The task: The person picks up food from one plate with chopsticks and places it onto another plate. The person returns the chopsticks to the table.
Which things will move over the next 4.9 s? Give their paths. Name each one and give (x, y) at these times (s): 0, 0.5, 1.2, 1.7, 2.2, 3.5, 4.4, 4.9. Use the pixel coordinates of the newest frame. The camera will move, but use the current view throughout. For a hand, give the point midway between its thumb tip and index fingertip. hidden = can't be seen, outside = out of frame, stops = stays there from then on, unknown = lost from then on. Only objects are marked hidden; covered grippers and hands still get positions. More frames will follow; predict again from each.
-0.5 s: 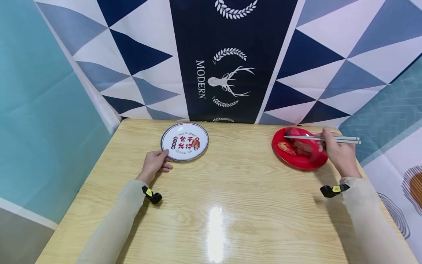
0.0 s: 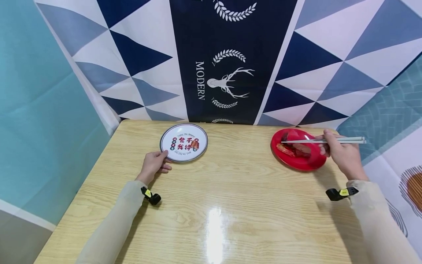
pair of pale green chopsticks: (323, 141) (320, 145) (306, 146) (300, 145) (295, 144) (282, 142) (274, 140) (270, 141)
dark red-brown piece of food: (285, 139) (278, 149) (265, 151) (260, 149) (257, 147) (244, 146) (237, 144) (234, 144)
right hand: (328, 136) (324, 140) (310, 142) (305, 140) (301, 139) (287, 136) (280, 134) (276, 134)

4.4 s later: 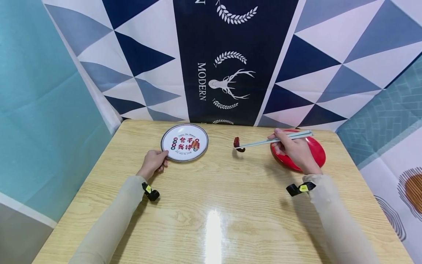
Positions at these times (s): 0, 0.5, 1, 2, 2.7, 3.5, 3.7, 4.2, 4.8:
pair of pale green chopsticks: (274, 141) (270, 141) (266, 140) (251, 130) (243, 130) (238, 130) (237, 129) (235, 130) (231, 130)
dark red-brown piece of food: (237, 144) (234, 144) (230, 144) (217, 135) (210, 136) (207, 136) (206, 135) (205, 134) (202, 134)
right hand: (280, 135) (275, 135) (271, 134) (255, 125) (246, 124) (242, 124) (241, 124) (239, 124) (237, 125)

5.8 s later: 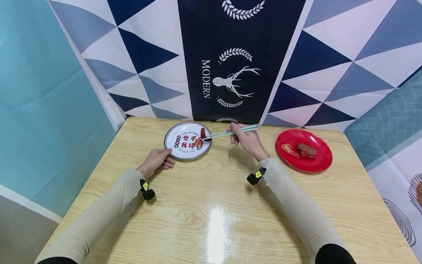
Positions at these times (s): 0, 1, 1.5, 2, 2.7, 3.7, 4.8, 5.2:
pair of pale green chopsticks: (230, 133) (225, 130) (221, 129) (218, 130) (228, 124) (233, 130) (288, 126) (304, 129)
right hand: (236, 128) (228, 125) (225, 124) (221, 124) (235, 116) (242, 121) (298, 118) (312, 122)

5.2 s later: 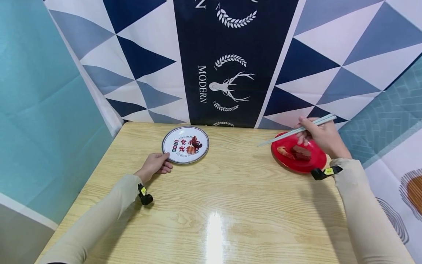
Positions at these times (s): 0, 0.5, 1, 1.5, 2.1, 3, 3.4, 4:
pair of pale green chopsticks: (297, 131) (317, 136) (334, 142) (338, 147) (331, 154) (321, 155) stops
right hand: (304, 124) (324, 129) (340, 138) (347, 144) (341, 153) (329, 155) (330, 153) (331, 151)

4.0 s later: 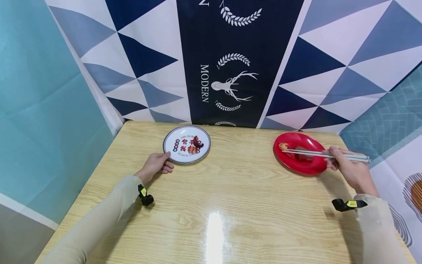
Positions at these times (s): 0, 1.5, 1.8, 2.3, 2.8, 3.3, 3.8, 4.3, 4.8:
pair of pale green chopsticks: (326, 155) (323, 148) (321, 148) (319, 148) (318, 148) (319, 148) (317, 148) (312, 146) (310, 145)
orange shrimp: (285, 148) (279, 144) (277, 143) (275, 143) (275, 144) (275, 144) (273, 143) (269, 143) (266, 143)
right hand: (334, 152) (332, 145) (329, 145) (327, 144) (327, 144) (328, 145) (326, 145) (321, 143) (318, 142)

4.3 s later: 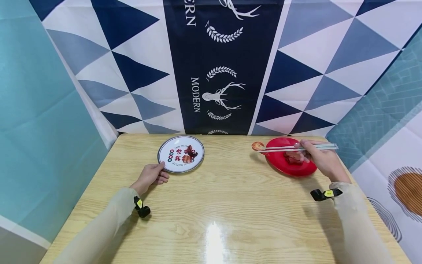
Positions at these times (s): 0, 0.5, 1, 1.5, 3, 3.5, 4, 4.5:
pair of pale green chopsticks: (299, 148) (296, 148) (287, 147) (283, 146) (271, 145) (266, 145) (260, 146) (255, 147)
orange shrimp: (258, 147) (257, 148) (249, 147) (244, 146) (234, 146) (230, 146) (225, 148) (220, 150)
right hand: (307, 145) (304, 144) (295, 143) (292, 142) (281, 140) (275, 140) (269, 141) (264, 142)

